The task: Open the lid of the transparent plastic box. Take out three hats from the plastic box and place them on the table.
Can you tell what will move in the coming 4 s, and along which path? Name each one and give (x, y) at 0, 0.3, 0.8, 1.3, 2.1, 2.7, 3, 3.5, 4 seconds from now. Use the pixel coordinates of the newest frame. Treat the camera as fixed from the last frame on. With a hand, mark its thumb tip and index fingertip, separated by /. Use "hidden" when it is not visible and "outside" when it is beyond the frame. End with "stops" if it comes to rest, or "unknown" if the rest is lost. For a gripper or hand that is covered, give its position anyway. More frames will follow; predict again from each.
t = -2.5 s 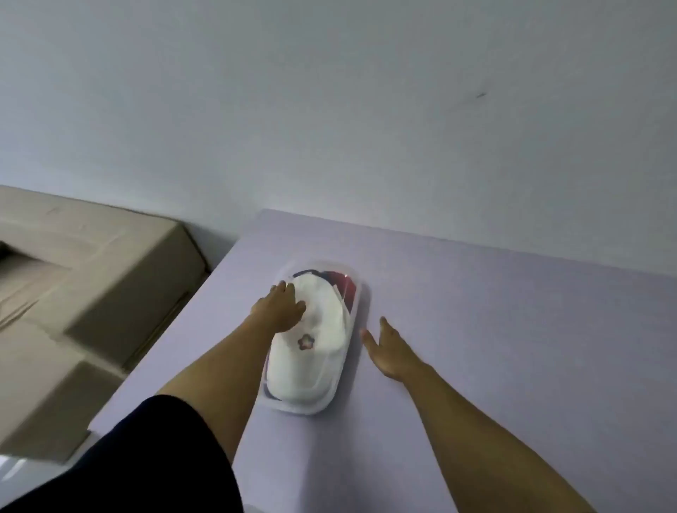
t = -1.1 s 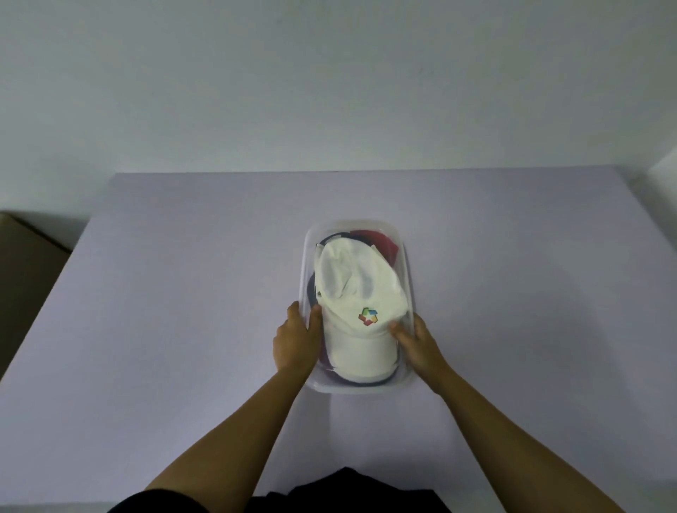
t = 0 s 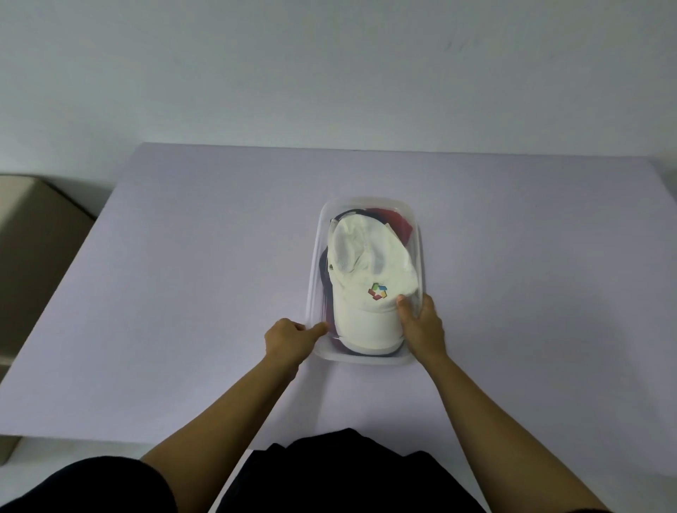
transparent plastic lid: (366, 279) (366, 280) (366, 280) (366, 277) (264, 277) (269, 283) stops
white cap with colorful logo: (370, 282) (370, 282) (370, 282) (370, 282) (370, 282) (370, 282) (370, 282) (373, 262) (481, 212)
left hand: (325, 323)/(306, 341) (327, 324)/(304, 339) (325, 320)/(307, 337) (329, 312)/(316, 318) (213, 310)/(212, 298) (227, 319)/(214, 310) (237, 309)/(214, 294) (320, 271)/(309, 254) (326, 268)/(312, 253)
right hand: (400, 295)/(416, 293) (400, 296)/(415, 294) (401, 295)/(415, 294) (412, 282)/(410, 288) (410, 311)/(424, 289) (409, 311)/(424, 288) (404, 299)/(426, 279) (412, 235)/(411, 238) (521, 183)/(517, 185)

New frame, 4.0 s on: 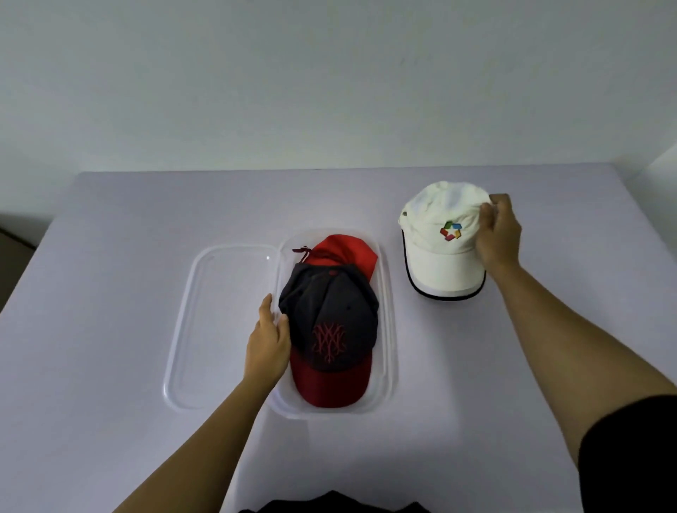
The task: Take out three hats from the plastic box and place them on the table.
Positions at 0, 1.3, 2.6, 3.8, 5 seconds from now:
black cap with maroon brim: (330, 333) (333, 329) (425, 358) (431, 356) (431, 356)
red cap with black patch: (344, 256) (344, 256) (338, 304) (366, 263) (563, 274)
left hand: (283, 312)/(269, 294) (320, 267)/(318, 256) (343, 285)/(299, 272) (359, 227)/(351, 224) (544, 246)/(514, 226)
right hand: (483, 207)/(481, 208) (364, 270)/(363, 275) (446, 362)/(466, 326) (432, 318)/(456, 281) (548, 304)/(572, 276)

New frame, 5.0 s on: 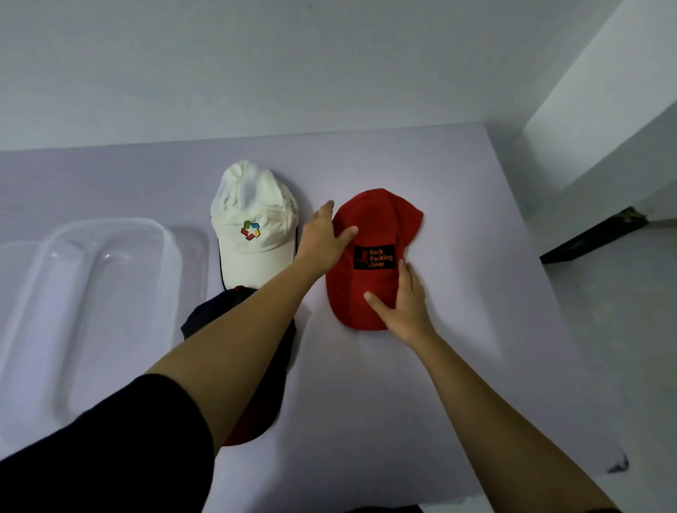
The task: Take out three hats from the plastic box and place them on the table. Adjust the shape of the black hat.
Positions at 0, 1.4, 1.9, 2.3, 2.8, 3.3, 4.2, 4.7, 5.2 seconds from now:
black cap with maroon brim: (243, 360) (255, 378) (244, 382) (262, 378) (263, 384) (243, 387) (271, 356) (275, 363) (276, 370)
left hand: (353, 226)/(331, 204) (202, 336)/(204, 351) (176, 321)/(182, 347) (206, 348)/(212, 358) (209, 343)/(210, 349) (183, 366)/(216, 357) (169, 297)/(205, 301) (206, 312)/(202, 340) (215, 317)/(219, 333)
right hand: (365, 291)/(402, 257) (305, 332)/(305, 347) (275, 349)/(276, 365) (283, 357)/(293, 359) (282, 350)/(290, 359) (293, 337)/(291, 319) (312, 325)/(288, 334) (311, 353)/(311, 357) (304, 317)/(302, 329)

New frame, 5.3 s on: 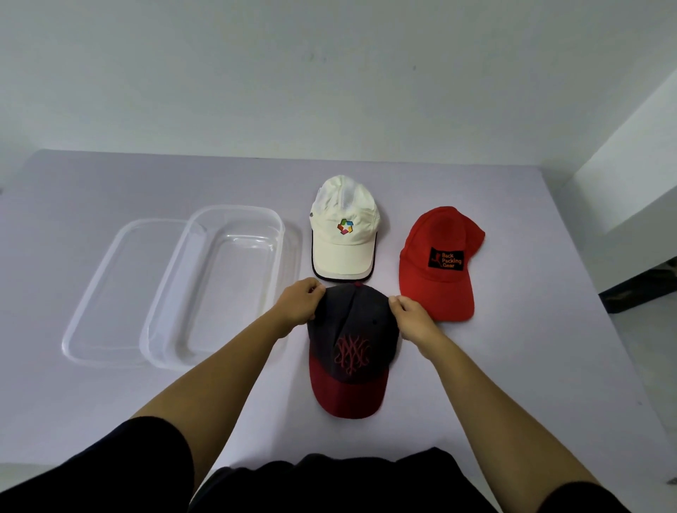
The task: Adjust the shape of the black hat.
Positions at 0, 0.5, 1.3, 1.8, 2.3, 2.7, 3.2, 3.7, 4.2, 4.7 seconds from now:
black cap with maroon brim: (351, 348) (345, 340) (340, 336) (341, 344) (340, 345) (342, 341) (342, 346) (348, 350) (348, 347) (337, 334)
left hand: (321, 285)/(321, 298) (311, 278)/(310, 291) (317, 294)/(312, 293) (301, 296)/(305, 300) (305, 299)/(309, 304) (296, 294)/(300, 288) (308, 289)/(312, 299) (322, 306)/(323, 309) (330, 306)/(330, 313) (310, 283)/(311, 293)
right hand: (392, 296)/(385, 314) (390, 288)/(396, 308) (363, 295)/(376, 294) (382, 297)/(386, 307) (379, 306)/(384, 315) (391, 300)/(392, 295) (391, 300)/(390, 312) (385, 311)/(383, 316) (389, 301)/(386, 314) (388, 307)/(379, 303)

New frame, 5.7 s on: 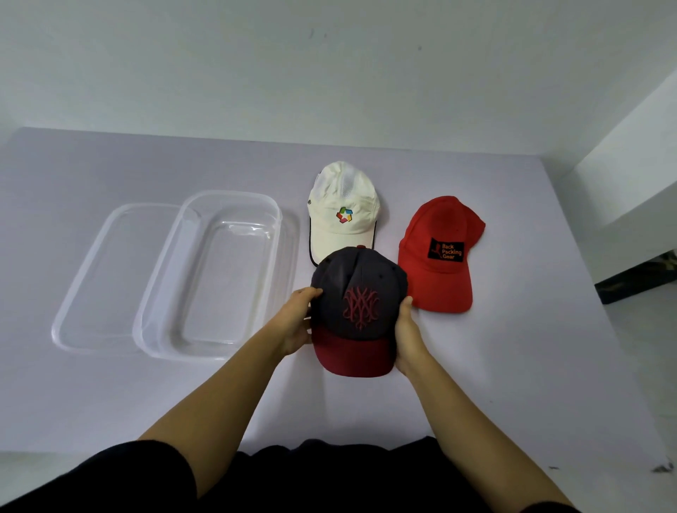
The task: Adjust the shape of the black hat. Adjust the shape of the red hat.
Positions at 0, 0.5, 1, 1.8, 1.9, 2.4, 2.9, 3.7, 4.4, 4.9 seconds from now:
black cap with maroon brim: (358, 310) (349, 315) (347, 314) (337, 309) (335, 311) (342, 319) (331, 319) stops
red cap with black patch: (439, 253) (439, 253) (439, 253) (439, 253) (439, 253) (439, 253) (439, 253) (443, 260) (457, 275) (452, 300)
left hand: (320, 291)/(322, 293) (314, 350)/(307, 300) (317, 359)/(303, 326) (319, 352)/(304, 319) (326, 355)/(311, 321) (314, 366)/(299, 325) (368, 302)/(368, 256) (451, 240)/(447, 242) (453, 206)/(440, 236) (436, 243)/(423, 256)
right hand: (401, 296)/(379, 301) (386, 369)/(396, 329) (367, 370)/(386, 334) (357, 361)/(360, 329) (357, 365)/(355, 332) (356, 374)/(366, 333) (433, 321)/(444, 286) (433, 307)/(470, 257) (486, 249)/(474, 238) (483, 261)/(482, 280)

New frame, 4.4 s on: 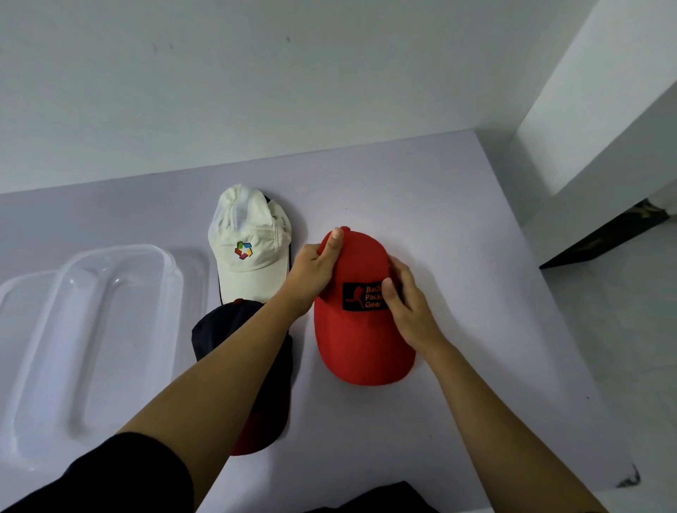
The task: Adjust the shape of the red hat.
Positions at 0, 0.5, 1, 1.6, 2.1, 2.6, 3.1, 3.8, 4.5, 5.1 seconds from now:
red cap with black patch: (362, 307) (372, 328) (364, 339) (350, 337) (350, 339) (347, 344) (349, 341) (349, 338) (372, 323) (366, 321)
left hand: (342, 229)/(330, 268) (343, 268)/(335, 282) (330, 273)/(330, 291) (321, 274)/(326, 289) (322, 272)/(325, 291) (323, 280)/(330, 289) (327, 283)/(340, 283) (305, 315)/(309, 303) (326, 296)/(327, 299) (313, 298)/(324, 293)
right hand: (384, 275)/(379, 257) (398, 279)/(403, 299) (384, 289)/(389, 304) (396, 300)/(394, 315) (392, 291)/(375, 302) (378, 284)/(369, 294) (361, 293)/(364, 290) (391, 309)/(386, 301) (422, 288)/(410, 291) (412, 281)/(404, 294)

